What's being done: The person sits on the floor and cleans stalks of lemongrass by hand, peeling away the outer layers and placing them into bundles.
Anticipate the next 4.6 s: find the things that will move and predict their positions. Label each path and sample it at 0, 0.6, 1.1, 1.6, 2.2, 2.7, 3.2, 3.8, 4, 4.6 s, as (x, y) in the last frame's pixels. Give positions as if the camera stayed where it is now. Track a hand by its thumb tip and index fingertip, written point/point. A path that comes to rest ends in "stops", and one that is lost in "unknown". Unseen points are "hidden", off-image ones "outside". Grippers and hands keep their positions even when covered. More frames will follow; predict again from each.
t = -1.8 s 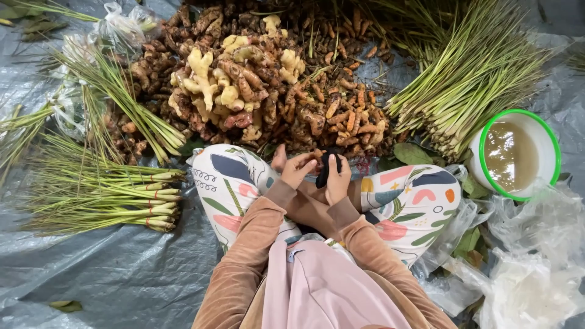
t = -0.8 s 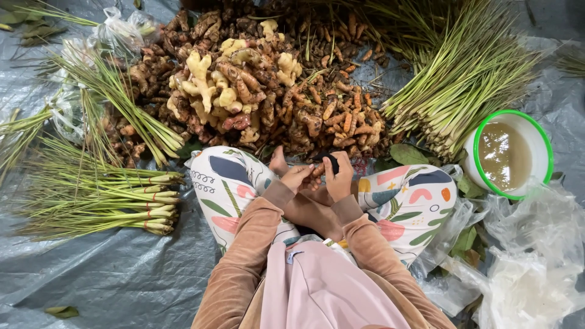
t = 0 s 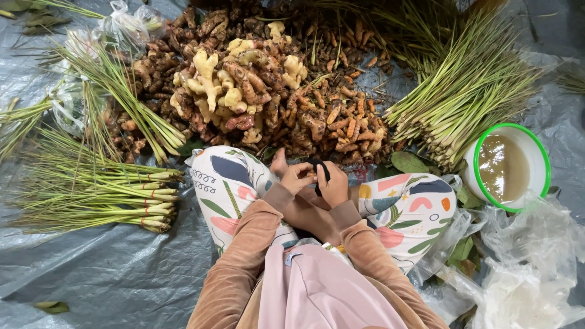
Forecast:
black cloth: (322, 174) (364, 169) (366, 168) (377, 162) (400, 107) (364, 42) (364, 44) (364, 47) (378, 73) (342, 186)
small turmeric root: (309, 174) (301, 112) hidden hidden hidden hidden hidden hidden hidden hidden
branched turmeric root: hidden hidden hidden hidden hidden hidden (360, 12) (373, 19) (383, 40) (333, 169)
left hand: (319, 179)/(316, 168) (302, 118)/(303, 110) (300, 106)/(303, 110) (360, 179)/(366, 173) (359, 198)/(361, 171) (360, 184)/(360, 164) (354, 175)/(352, 161) (355, 185)/(355, 164) (354, 197)/(355, 171) (331, 164)/(328, 161)
right hand: (320, 166)/(317, 168) (371, 156)/(367, 158) (371, 156)/(368, 157) (387, 149)/(380, 151) (404, 97)/(413, 87) (359, 32)/(365, 26) (354, 16)/(369, 12) (366, 23)/(378, 25) (386, 49)/(388, 51) (333, 176)/(337, 164)

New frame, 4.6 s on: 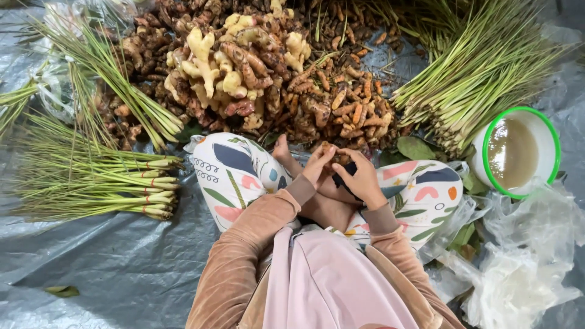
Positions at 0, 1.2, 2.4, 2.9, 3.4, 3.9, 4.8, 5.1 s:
black cloth: (344, 174) (348, 166) (347, 165) (346, 170) (343, 161) (345, 161) (333, 174) (344, 171)
branched turmeric root: (335, 155) (322, 161) (323, 169) (315, 155) (322, 159) (316, 155) (311, 152) (315, 155)
left hand: (332, 149)/(330, 145) (331, 161)/(330, 157) (333, 171)/(328, 176) (319, 150)/(318, 147) (331, 159)/(332, 150) (327, 158)/(327, 149) (319, 152)/(319, 150) (323, 155)/(324, 148)
right hand: (334, 164)/(338, 151) (342, 152)/(340, 157) (343, 156)/(345, 156) (343, 158)/(340, 154) (342, 152)/(345, 144) (362, 150)/(351, 145) (329, 163)/(326, 157) (350, 156)/(344, 154)

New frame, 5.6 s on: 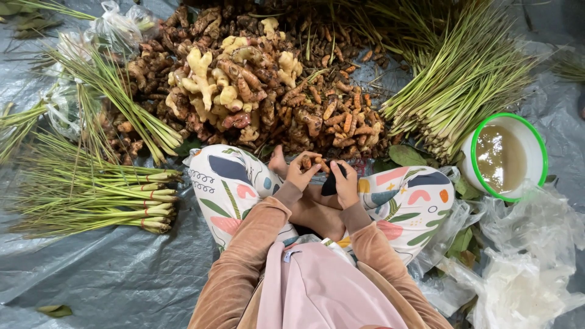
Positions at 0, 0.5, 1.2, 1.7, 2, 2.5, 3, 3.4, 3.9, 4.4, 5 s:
black cloth: (333, 179) (338, 178) (339, 176) (339, 169) (346, 167) (332, 166) (334, 168) (336, 162) (338, 168) (338, 162) (344, 165)
branched turmeric root: (314, 162) (298, 97) hidden hidden hidden hidden hidden hidden hidden hidden hidden
brown turmeric piece: hidden hidden (312, 100) (325, 176) (329, 173) (320, 165) (316, 160) (319, 162) (323, 168) stops
left hand: (319, 159)/(320, 151) (300, 101)/(298, 88) (320, 107)/(314, 101) (327, 182)/(330, 171) (330, 171)/(334, 175) (324, 167)/(325, 169) (324, 162)/(318, 161) (318, 160)/(320, 158) (330, 170)/(328, 165) (323, 163)/(328, 165) (326, 165)/(329, 162)
right hand: (333, 161)/(331, 167) (341, 160)/(338, 165) (342, 159)/(338, 160) (333, 160)/(333, 164) (345, 155)/(342, 161) (325, 157)/(327, 163) (328, 157)/(331, 157) (335, 154)/(335, 152) (341, 153)/(337, 156) (342, 151)/(340, 143) (361, 150)/(347, 151)

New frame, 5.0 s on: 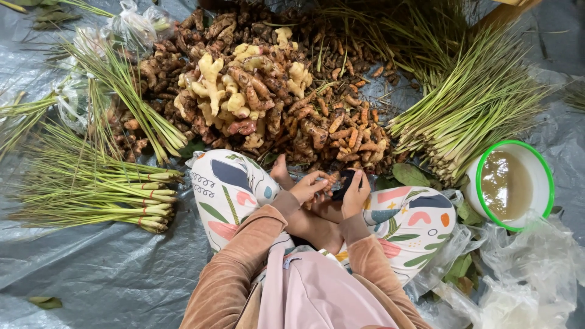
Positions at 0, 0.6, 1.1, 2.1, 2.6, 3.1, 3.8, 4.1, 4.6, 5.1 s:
black cloth: (346, 184) (337, 194) (335, 185) (338, 191) (339, 190) (342, 184) (347, 201) (339, 229) (312, 220) (307, 208)
brown turmeric piece: (326, 183) (327, 186) (323, 181) (300, 111) hidden hidden hidden hidden hidden hidden
stubby turmeric root: hidden hidden hidden hidden (302, 106) (337, 168) (331, 185) (320, 196) (316, 209) (299, 199)
left hand: (327, 182)/(331, 179) (334, 192)/(332, 186) (330, 186)/(331, 177) (304, 120)/(301, 111) (304, 109)/(300, 114) (323, 150)/(333, 144) (325, 194)/(333, 185) (314, 213)/(317, 199) (309, 217)/(315, 211) (308, 200)/(304, 198)
right hand: (363, 171)/(349, 170) (341, 175)/(333, 179) (338, 173)/(333, 165) (348, 176)/(344, 190) (347, 176)/(344, 191) (342, 176)/(340, 166) (346, 188)/(345, 193) (341, 220)/(340, 210) (317, 217)/(314, 211) (309, 202)/(305, 192)

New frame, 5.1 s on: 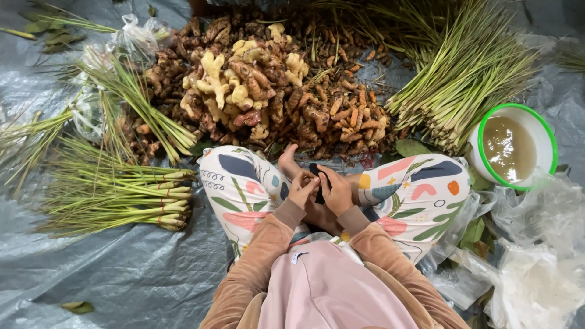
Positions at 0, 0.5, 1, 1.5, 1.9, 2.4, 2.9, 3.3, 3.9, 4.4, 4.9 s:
black cloth: (319, 180) (344, 163) (348, 156) (343, 157) (349, 154) (421, 132) (410, 133) (398, 134) (379, 136) (354, 130) (361, 135)
stubby turmeric root: (310, 184) (299, 101) stops
slender orange turmeric root: hidden hidden hidden hidden hidden hidden hidden hidden (370, 123) (332, 140) (337, 144)
left hand: (318, 178)/(315, 177) (312, 97)/(309, 85) (310, 104)/(312, 84) (308, 104)/(305, 84) (311, 113)/(311, 120) (323, 125)/(324, 126) (324, 129)/(324, 130) (322, 131)/(321, 131) (331, 144)/(338, 136) (331, 149)/(331, 137) (329, 151)/(335, 142)
right hand: (320, 174)/(316, 166) (349, 150)/(342, 147) (352, 142)/(344, 141) (345, 144)/(339, 143) (362, 138)/(352, 141) (417, 119)/(427, 121) (416, 122)/(419, 128) (413, 122)/(419, 125) (363, 125)/(369, 130) (360, 122)/(357, 114) (364, 122)/(361, 125)

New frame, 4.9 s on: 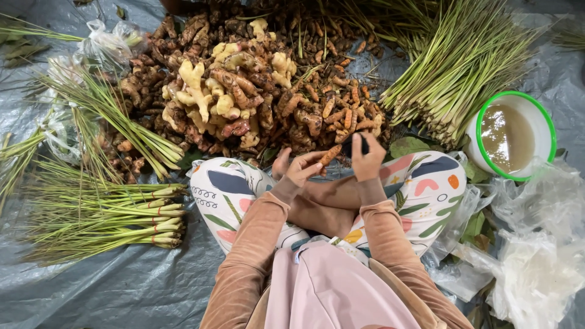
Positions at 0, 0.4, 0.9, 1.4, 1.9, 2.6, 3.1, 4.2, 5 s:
black cloth: (355, 146) (330, 160) (319, 163) (328, 165) (356, 152) (337, 166) (321, 168) (324, 166) (322, 172)
slender orange turmeric root: (330, 155) (317, 151) (304, 142) (316, 166) (326, 162) (324, 166) (319, 154) (312, 151) (310, 153)
left hand: (322, 163)/(327, 153) (313, 157)/(312, 140) (306, 150)/(306, 142) (320, 170)/(321, 166) (318, 163)/(328, 158) (326, 170)/(328, 163) (316, 163)/(319, 159) (313, 156)/(316, 144) (310, 154)/(311, 144)
right hand: (357, 132)/(354, 135) (318, 152)/(321, 145) (313, 163)/(310, 147) (321, 156)/(319, 158) (372, 140)/(363, 154) (346, 147)/(338, 158) (320, 156)/(317, 154) (317, 158)/(322, 149) (321, 156)/(315, 154)

